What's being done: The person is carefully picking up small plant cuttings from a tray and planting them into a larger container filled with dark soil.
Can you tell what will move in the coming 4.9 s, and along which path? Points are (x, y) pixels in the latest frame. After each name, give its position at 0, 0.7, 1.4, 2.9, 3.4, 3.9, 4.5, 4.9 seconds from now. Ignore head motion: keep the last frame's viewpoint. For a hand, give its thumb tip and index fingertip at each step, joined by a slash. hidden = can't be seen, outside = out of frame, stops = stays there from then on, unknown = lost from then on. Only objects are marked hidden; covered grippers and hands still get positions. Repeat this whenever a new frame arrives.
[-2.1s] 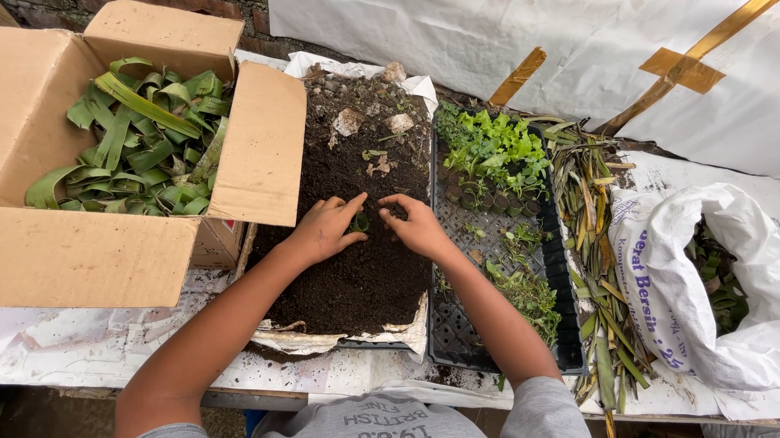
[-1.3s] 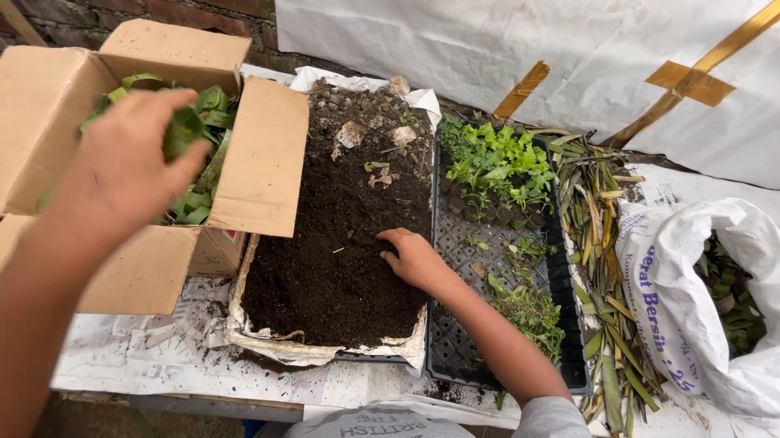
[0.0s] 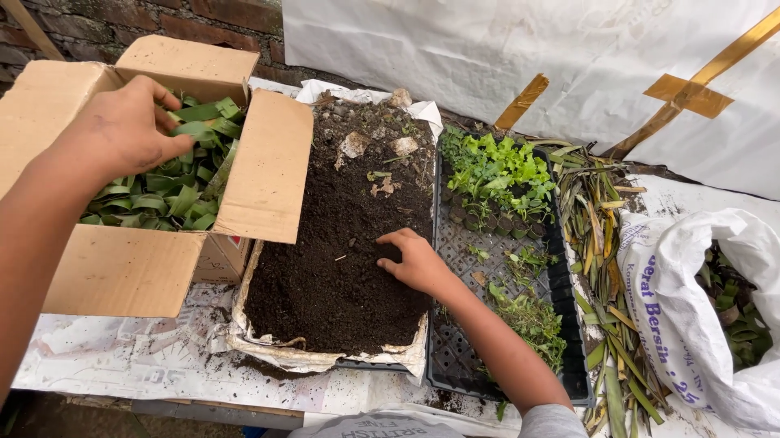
small rolled leaf pot: hidden (388, 229) (367, 247) (374, 247) (370, 251) (372, 246) stops
left hand: (194, 138)/(171, 115) (378, 242)/(361, 227) (366, 261)/(370, 231) (375, 257)/(380, 229) (374, 267)/(376, 227) (376, 260)/(376, 230) (371, 260)/(371, 243) (368, 263)/(364, 256)
right hand: (379, 263)/(378, 242) (382, 260)/(396, 211) (371, 256)/(368, 238) (392, 236)/(389, 228) (389, 245)/(384, 225) (396, 272)/(395, 259) (392, 241)/(386, 231) (384, 237)/(372, 225)

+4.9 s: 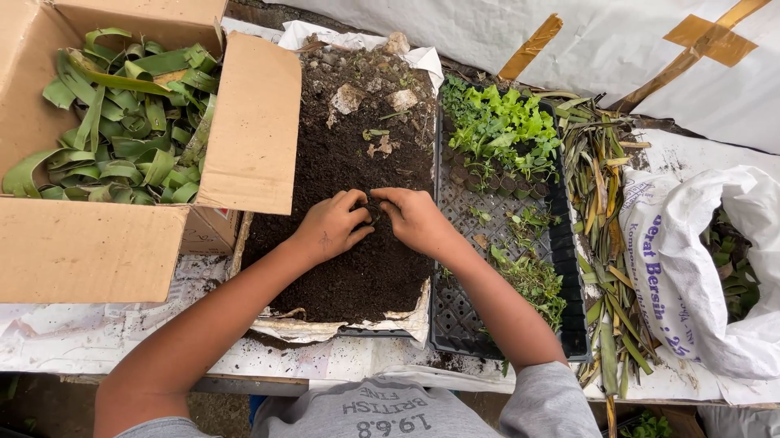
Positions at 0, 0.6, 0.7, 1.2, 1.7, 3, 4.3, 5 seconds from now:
left hand: (368, 229)/(363, 221) (370, 219)/(370, 196) (373, 217)/(375, 191) (375, 218)/(379, 202) (376, 218)/(388, 197) (371, 220)/(372, 178) (376, 207)/(373, 183) (373, 226)/(384, 196)
right hand: (385, 201)/(372, 189) (395, 244)/(400, 214) (397, 254)/(403, 221) (403, 244)/(402, 224) (400, 243)/(399, 221) (384, 209)/(377, 191) (382, 257)/(396, 214) (394, 267)/(402, 235)

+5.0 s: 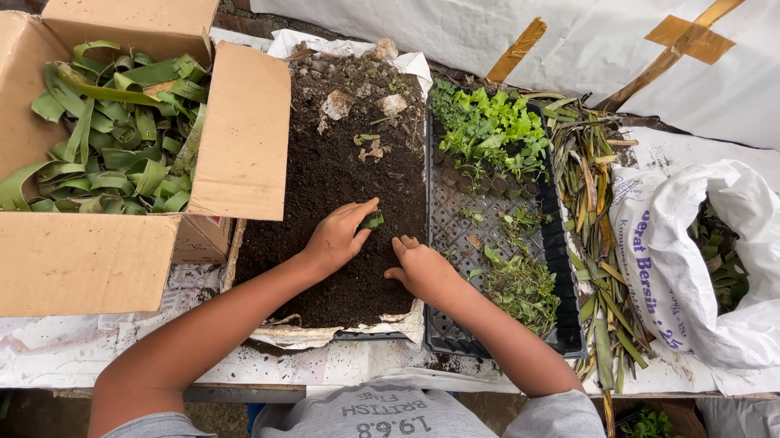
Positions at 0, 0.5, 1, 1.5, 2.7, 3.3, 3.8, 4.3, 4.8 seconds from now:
tangled clump of plant cuttings: (524, 287) (524, 287) (524, 287) (524, 287) (524, 287) (524, 287) (516, 296) (511, 313) (515, 299)
left hand: (366, 229)/(376, 199) (368, 230)/(375, 213) (375, 237)/(371, 209) (364, 232)/(370, 199) (368, 217)/(369, 206) (363, 232)/(379, 221) (362, 229)/(376, 214) (360, 224)/(378, 202) (363, 228)/(377, 210)
right hand: (388, 270)/(395, 238) (388, 266)/(387, 243) (393, 258)/(390, 248) (374, 225)/(374, 193) (380, 231)/(381, 221) (436, 249)/(440, 241) (543, 262)/(548, 254) (496, 274)/(496, 263) (534, 256)/(535, 247)

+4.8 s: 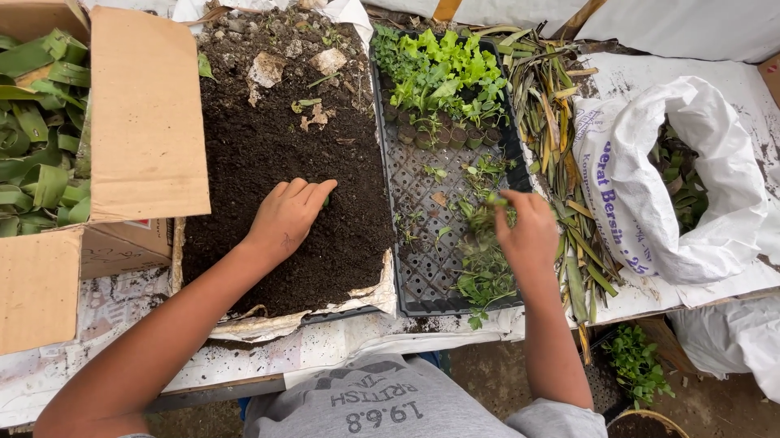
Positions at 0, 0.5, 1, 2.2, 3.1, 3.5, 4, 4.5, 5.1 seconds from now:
small sprig of green seedlings: hidden hidden hidden hidden (398, 202) (375, 199) (385, 208) (384, 213) (386, 216)
tangled clump of plant cuttings: (486, 253) (496, 241) (496, 241) (483, 259) (502, 244) (502, 244) (489, 263) (489, 250) (488, 244)
left hand: (318, 206)/(330, 185) (321, 208)/(334, 185) (312, 214)/(336, 186) (312, 212)/(332, 188) (381, 222)/(382, 214) (375, 212)/(377, 208) (381, 219)/(385, 218) (378, 224)/(383, 222) (381, 230)/(385, 230)
right hand: (500, 208)/(501, 198) (415, 242)/(415, 237) (417, 241)/(420, 238) (468, 214)/(467, 196) (410, 212)/(413, 188) (423, 215)/(420, 197) (479, 230)/(481, 223) (500, 204)/(498, 199) (506, 186)/(502, 184)

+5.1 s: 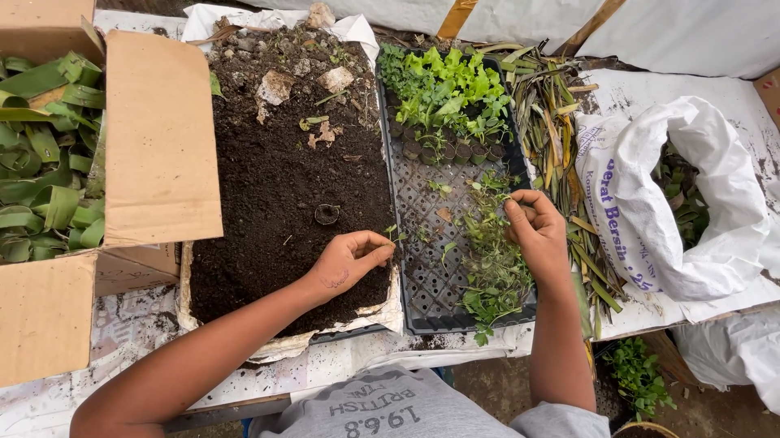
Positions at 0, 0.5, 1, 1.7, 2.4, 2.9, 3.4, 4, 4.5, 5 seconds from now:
small sprig of green seedlings: (392, 232) (405, 241) (408, 256) (431, 262) (423, 259) (424, 258) (419, 253) (413, 237) (422, 243) (412, 242)
left hand: (388, 247)/(392, 246) (397, 254)/(400, 252) (405, 268)/(411, 270) (429, 274)/(434, 276) (420, 270)/(427, 274) (420, 270)/(429, 274) (419, 266)/(426, 270) (412, 253)/(420, 250) (412, 255)/(420, 250) (415, 256)/(416, 242)
right hand: (512, 204)/(508, 201) (550, 204)/(554, 202) (492, 222)/(490, 222) (517, 225)/(522, 215) (491, 195)/(486, 196) (497, 204)/(492, 196) (522, 213)/(518, 211) (453, 230)/(448, 221) (440, 250)/(437, 239) (420, 245)/(421, 226)

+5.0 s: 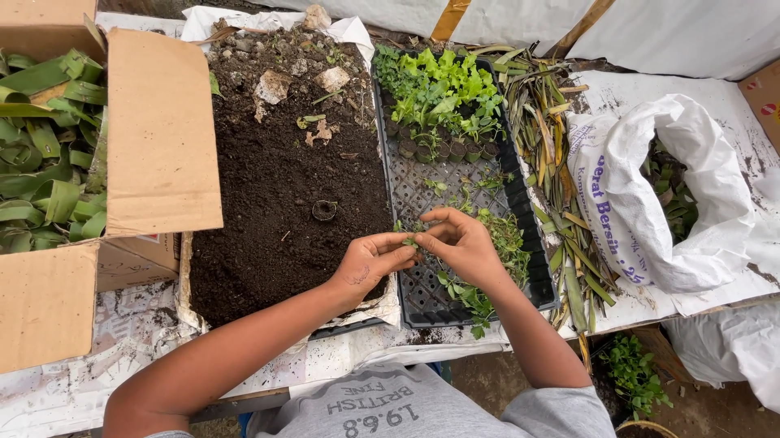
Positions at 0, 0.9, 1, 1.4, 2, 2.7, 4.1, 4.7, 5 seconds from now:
small sprig of green seedlings: (411, 235) (414, 246) (416, 245) (426, 260) (422, 226) (334, 188) (318, 195) stops
left hand: (414, 248)/(414, 236) (418, 256)/(420, 249) (418, 256)/(420, 249) (423, 268)/(426, 257) (418, 246)/(424, 231) (342, 197)/(340, 194) (310, 202)/(312, 200) stops
right hand: (418, 237)/(420, 219) (466, 273)/(462, 271) (460, 277)/(458, 273) (468, 258)/(467, 257) (431, 234)/(433, 231) (356, 205)/(354, 199) (344, 217)/(343, 200) (333, 213)/(322, 197) (342, 220)/(341, 198)

